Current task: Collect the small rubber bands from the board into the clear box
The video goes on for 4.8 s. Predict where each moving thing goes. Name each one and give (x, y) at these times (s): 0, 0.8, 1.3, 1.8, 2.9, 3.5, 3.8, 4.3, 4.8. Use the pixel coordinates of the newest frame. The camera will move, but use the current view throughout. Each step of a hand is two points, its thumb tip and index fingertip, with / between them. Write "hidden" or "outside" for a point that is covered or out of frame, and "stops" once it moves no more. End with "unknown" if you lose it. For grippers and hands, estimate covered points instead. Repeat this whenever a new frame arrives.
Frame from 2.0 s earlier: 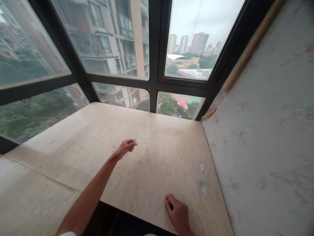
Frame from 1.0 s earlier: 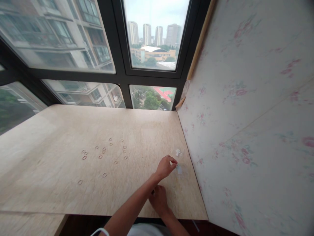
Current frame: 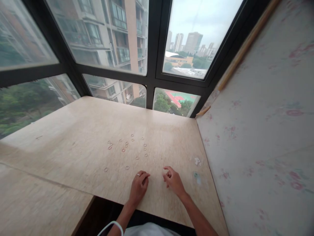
small rubber band: (146, 155) (148, 159) (171, 169) (205, 178) hidden hidden hidden hidden hidden
small rubber band: (127, 168) (127, 168) (127, 168) (127, 168) hidden (125, 167) (132, 166) (177, 170) (205, 174)
left hand: (146, 177)/(150, 175) (145, 179)/(150, 178) (146, 179)/(150, 178) (148, 177)/(151, 177) (127, 163)/(128, 159) (125, 167)/(124, 169) (133, 164)/(132, 167) (176, 168)/(173, 166) (205, 174)/(206, 175)
right hand: (164, 174)/(162, 169) (150, 158)/(150, 158) (172, 169)/(171, 170) (205, 175)/(205, 177) (175, 183)/(174, 183) (175, 183)/(174, 182) (175, 184)/(174, 183) (176, 185)/(173, 183) (179, 190)/(176, 191)

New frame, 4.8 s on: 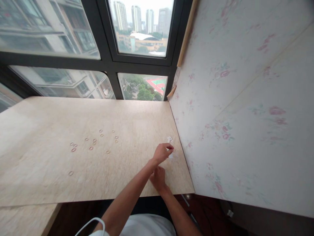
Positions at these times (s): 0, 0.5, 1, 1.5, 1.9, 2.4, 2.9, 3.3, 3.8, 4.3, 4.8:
small rubber band: (71, 173) (71, 173) (71, 173) (71, 173) (71, 173) (71, 173) (71, 173) (71, 173) (80, 173) (121, 152) (174, 152)
left hand: (173, 150)/(173, 150) (165, 151)/(166, 150) (115, 168)/(118, 166) (110, 172)/(113, 171) (109, 174)/(113, 172) (109, 173)/(113, 172) (109, 173)/(113, 172) (111, 174)/(112, 177) (109, 174)/(112, 173) (109, 172)/(114, 171) (112, 169)/(115, 169)
right hand: (153, 170)/(150, 172) (150, 169)/(149, 170) (147, 166)/(147, 166) (109, 152)/(109, 150) (110, 155)/(106, 152) (107, 156)/(105, 153) (79, 169)/(77, 164) (69, 178)/(69, 175) (83, 173)/(82, 173) (120, 152)/(123, 152) (173, 150)/(175, 152)

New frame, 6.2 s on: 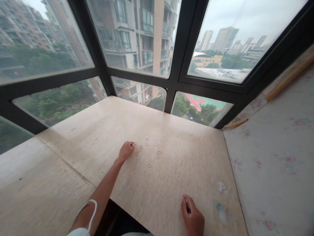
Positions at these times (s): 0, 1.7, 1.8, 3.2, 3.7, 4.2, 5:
small rubber band: (135, 144) (218, 198) (229, 208) hidden hidden hidden hidden
small rubber band: (127, 145) (127, 145) (127, 145) (127, 145) (127, 145) (129, 147) (157, 157)
left hand: (133, 146)/(134, 144) (219, 198)/(214, 195) (230, 208)/(229, 208) (144, 185)/(148, 184) (130, 182)/(133, 182) stops
right hand: (184, 201)/(183, 197) (186, 202)/(182, 200) (187, 204)/(182, 200) (170, 185)/(168, 183) (129, 151)/(129, 148) (129, 148)/(131, 147) (156, 157)/(159, 157)

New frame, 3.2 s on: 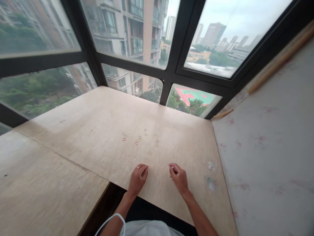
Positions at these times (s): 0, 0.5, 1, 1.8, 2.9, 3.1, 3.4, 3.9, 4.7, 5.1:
small rubber band: (126, 136) (126, 136) (128, 137) (157, 144) (220, 182) (221, 183) hidden hidden hidden hidden
small rubber band: (124, 133) (124, 133) (124, 133) (124, 133) (124, 133) (124, 133) (124, 133) (124, 133) (124, 134) (144, 134)
left hand: (147, 168)/(150, 168) (133, 168)/(136, 167) (133, 167)/(135, 167) (133, 166)/(136, 166) (155, 169)/(155, 168) (158, 170)/(158, 169) (149, 161)/(149, 160) (122, 134)/(122, 133) (123, 134)/(123, 135) (145, 135)/(143, 136)
right hand: (170, 167)/(168, 166) (128, 141)/(128, 138) (128, 139)/(129, 138) (157, 143)/(159, 144) (221, 182)/(222, 186) (223, 184)/(221, 185) (207, 190)/(205, 188) (186, 193)/(183, 191) (184, 193)/(183, 191) (185, 191)/(183, 189)

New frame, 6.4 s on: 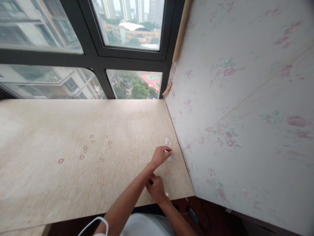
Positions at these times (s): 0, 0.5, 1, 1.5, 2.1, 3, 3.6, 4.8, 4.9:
small rubber band: (102, 160) (102, 160) (102, 160) (103, 162) (114, 164) (166, 159) (167, 160) hidden hidden
left hand: (170, 152)/(172, 152) (132, 163)/(134, 162) (107, 182)/(110, 180) (103, 184)/(107, 182) (104, 184)/(108, 181) (108, 181)/(111, 179) (109, 181)/(111, 179) (109, 150)/(111, 151) (109, 152)/(110, 154)
right hand: (145, 178)/(144, 179) (145, 179)/(142, 179) (126, 172)/(126, 169) (102, 162)/(103, 161) (114, 165)/(114, 165) (164, 159)/(167, 161) (167, 161)/(168, 162) (149, 172)/(149, 170) (148, 172)/(149, 170)

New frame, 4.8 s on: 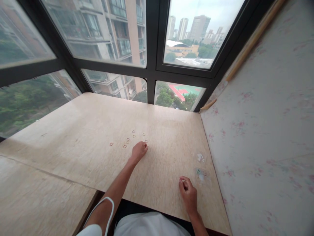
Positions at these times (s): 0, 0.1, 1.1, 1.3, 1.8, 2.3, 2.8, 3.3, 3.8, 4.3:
small yellow rubber band: (146, 146) (147, 147) (198, 170) (201, 174) hidden hidden hidden hidden hidden hidden
small yellow rubber band: (144, 134) (144, 134) (144, 134) (144, 134) (144, 134) (144, 134) (144, 134) (144, 135) (153, 139) (196, 173)
left hand: (146, 147)/(147, 149) (146, 148)/(146, 150) (198, 170)/(197, 171) (201, 176)/(201, 177) (174, 166)/(173, 167) (134, 171)/(134, 171) (129, 176)/(132, 175) (128, 175)/(131, 175) (129, 175)/(131, 175) (133, 174)/(133, 173)
right hand: (180, 181)/(179, 179) (180, 181)/(179, 180) (179, 182)/(176, 180) (179, 181)/(176, 181) (181, 182)/(177, 179) (175, 172)/(172, 172) (142, 137)/(143, 134) (142, 137)/(144, 134) (152, 138)/(153, 140) (195, 171)/(196, 173)

